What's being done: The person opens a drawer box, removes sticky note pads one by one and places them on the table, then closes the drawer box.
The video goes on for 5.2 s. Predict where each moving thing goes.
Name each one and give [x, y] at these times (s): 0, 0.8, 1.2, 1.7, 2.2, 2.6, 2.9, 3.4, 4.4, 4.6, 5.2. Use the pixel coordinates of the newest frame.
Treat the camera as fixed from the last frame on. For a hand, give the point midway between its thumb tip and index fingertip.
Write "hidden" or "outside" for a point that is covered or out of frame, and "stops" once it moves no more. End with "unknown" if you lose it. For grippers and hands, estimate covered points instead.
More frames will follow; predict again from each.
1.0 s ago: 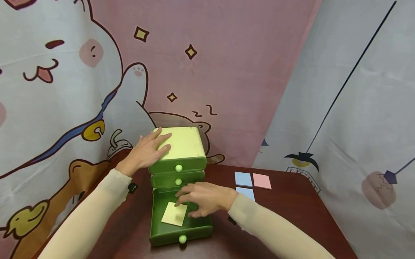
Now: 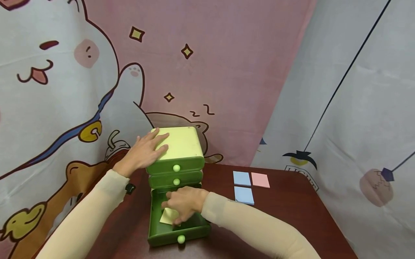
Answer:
yellow sticky note pad: [171, 215] [170, 216] [172, 217] [172, 216] [176, 212] [184, 207] [188, 205] [194, 199] [210, 194] [213, 195] [222, 195]
right hand: [172, 218] [173, 220] [173, 221] [174, 221] [177, 215] [185, 211] [189, 209] [197, 203] [214, 199] [217, 200] [227, 200]

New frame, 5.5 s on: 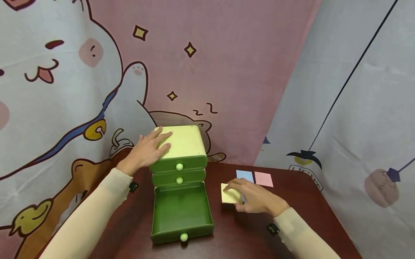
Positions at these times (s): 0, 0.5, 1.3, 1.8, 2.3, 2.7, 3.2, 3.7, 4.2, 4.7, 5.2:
yellow sticky note pad: [231, 194] [242, 193] [252, 193] [257, 193] [264, 194] [267, 195] [268, 195] stops
right hand: [236, 199] [246, 198] [257, 199] [261, 199] [267, 200] [270, 201] [272, 203] [271, 202] [270, 200] [268, 196] [262, 195]

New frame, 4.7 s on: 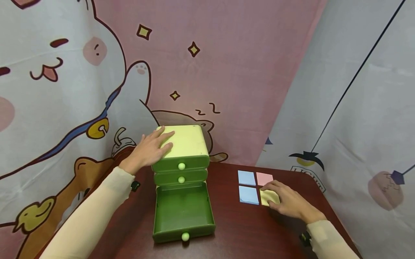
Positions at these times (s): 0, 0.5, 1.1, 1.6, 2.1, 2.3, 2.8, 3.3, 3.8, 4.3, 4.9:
right hand: [270, 197] [264, 195] [255, 199] [242, 206] [230, 213] [223, 216] [206, 224] [189, 237] [186, 242] [188, 236] [189, 224]

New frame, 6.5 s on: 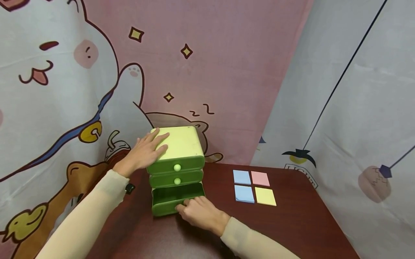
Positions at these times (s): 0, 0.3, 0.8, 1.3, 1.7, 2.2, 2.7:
green drawer with round knob: [178, 200] [178, 198] [178, 195] [177, 192] stops
right hand: [185, 211] [187, 208] [182, 202] [182, 200] stops

